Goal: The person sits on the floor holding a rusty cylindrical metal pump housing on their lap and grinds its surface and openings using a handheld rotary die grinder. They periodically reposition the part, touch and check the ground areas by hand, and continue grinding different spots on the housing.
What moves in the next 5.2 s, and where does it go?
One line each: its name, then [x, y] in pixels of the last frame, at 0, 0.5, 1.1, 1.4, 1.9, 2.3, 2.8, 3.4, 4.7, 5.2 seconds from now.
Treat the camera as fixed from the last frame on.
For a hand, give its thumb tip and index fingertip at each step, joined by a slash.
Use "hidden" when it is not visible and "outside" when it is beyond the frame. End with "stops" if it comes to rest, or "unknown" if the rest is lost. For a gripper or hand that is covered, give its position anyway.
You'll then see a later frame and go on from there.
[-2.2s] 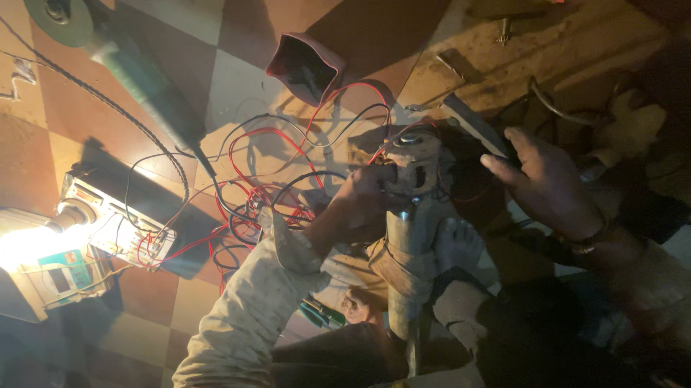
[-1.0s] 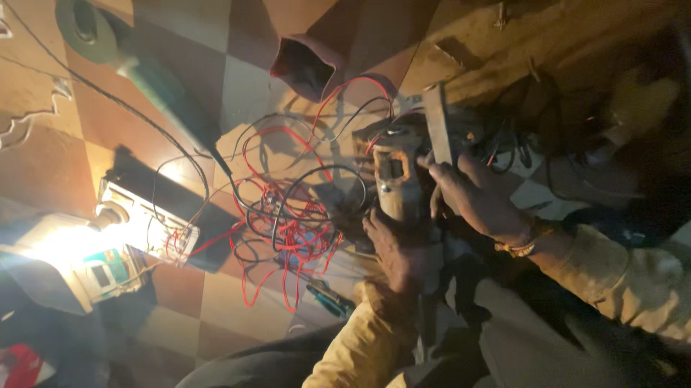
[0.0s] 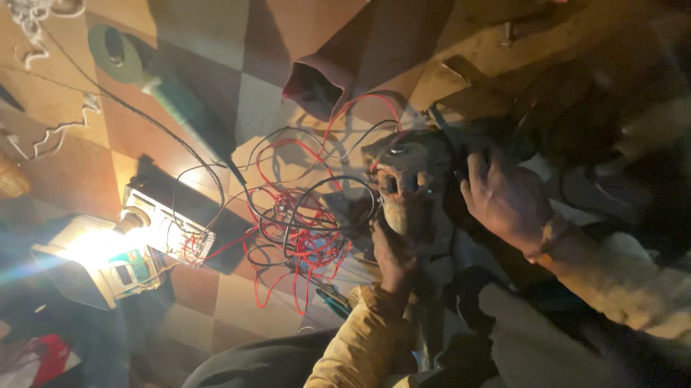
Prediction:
rusty cylindrical metal pump housing: [410, 248] [418, 240] [419, 236] [419, 238] [419, 238] [419, 235] [420, 233] [420, 231] [417, 231] [416, 235]
left hand: [418, 236]/[379, 213] [428, 234]/[385, 210] [423, 228]/[395, 214] [429, 227]/[393, 214] [431, 227]/[392, 213] [430, 227]/[386, 207] [431, 228]/[385, 208] [419, 227]/[386, 207] [431, 220]/[386, 203] [398, 202]/[380, 185]
right hand: [461, 180]/[470, 159] [447, 189]/[441, 183] [454, 183]/[437, 170] [458, 183]/[438, 173] [456, 187]/[447, 177] [453, 183]/[447, 174] [454, 180]/[446, 174] [456, 178]/[446, 172] [454, 172]/[439, 165] [450, 197]/[440, 185]

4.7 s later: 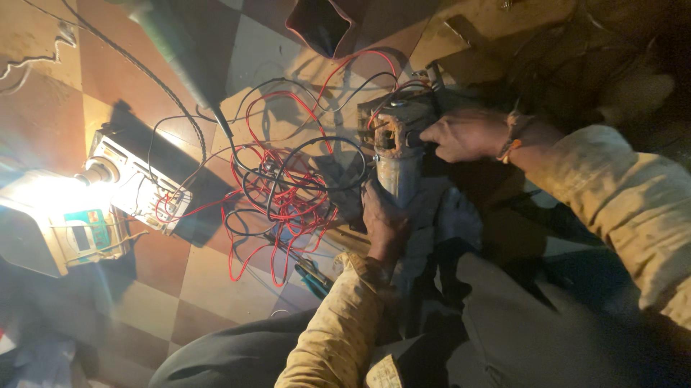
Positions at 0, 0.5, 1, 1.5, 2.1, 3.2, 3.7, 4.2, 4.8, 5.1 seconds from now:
rusty cylindrical metal pump housing: [402, 211] [402, 211] [402, 213] [399, 214] [400, 215] [402, 215] [401, 214] [392, 202] [398, 222] [382, 222]
left hand: [416, 201]/[372, 183] [387, 175]/[369, 160] [368, 161]/[372, 153] [369, 159]/[372, 152] [372, 158]/[374, 150] [377, 157]/[375, 147] [377, 165]/[377, 160] [410, 187]/[394, 171] [398, 188]/[362, 169] [396, 201]/[370, 181]
right hand: [442, 149]/[428, 143] [439, 169]/[429, 159] [430, 212]/[425, 197] [431, 213]/[425, 206] [436, 226]/[425, 214] [442, 226]/[430, 212] [434, 215]/[433, 219] [424, 210]/[425, 205] [416, 213]/[417, 203] [406, 227]/[409, 220]

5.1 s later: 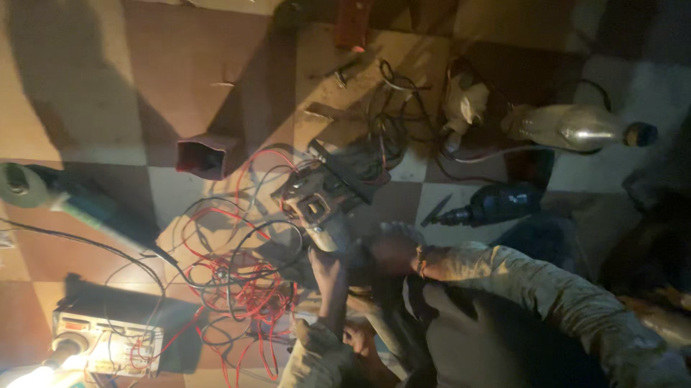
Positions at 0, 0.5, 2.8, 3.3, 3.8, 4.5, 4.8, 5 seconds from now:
rusty cylindrical metal pump housing: [350, 272] [353, 274] hidden [361, 219] [370, 223] [351, 260] stops
right hand: [374, 266]/[375, 258] [399, 268]/[393, 262] unknown

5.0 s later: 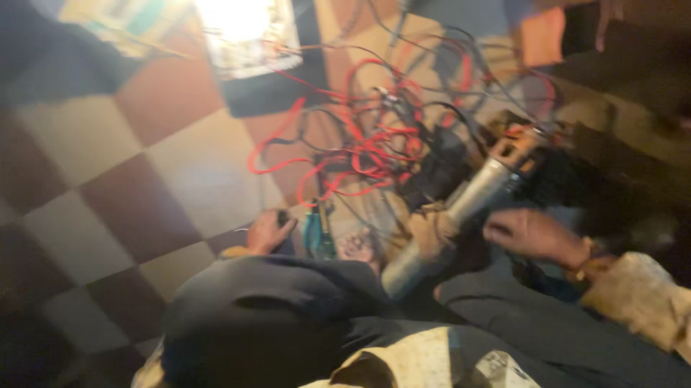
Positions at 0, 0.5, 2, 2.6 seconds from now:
left hand: [291, 216]/[278, 209] [295, 240]/[287, 235] [285, 236]/[278, 231] [279, 238]/[271, 234]
right hand: [491, 237]/[491, 227] [517, 189]/[523, 181] [469, 258]/[475, 249] [485, 233]/[493, 231]

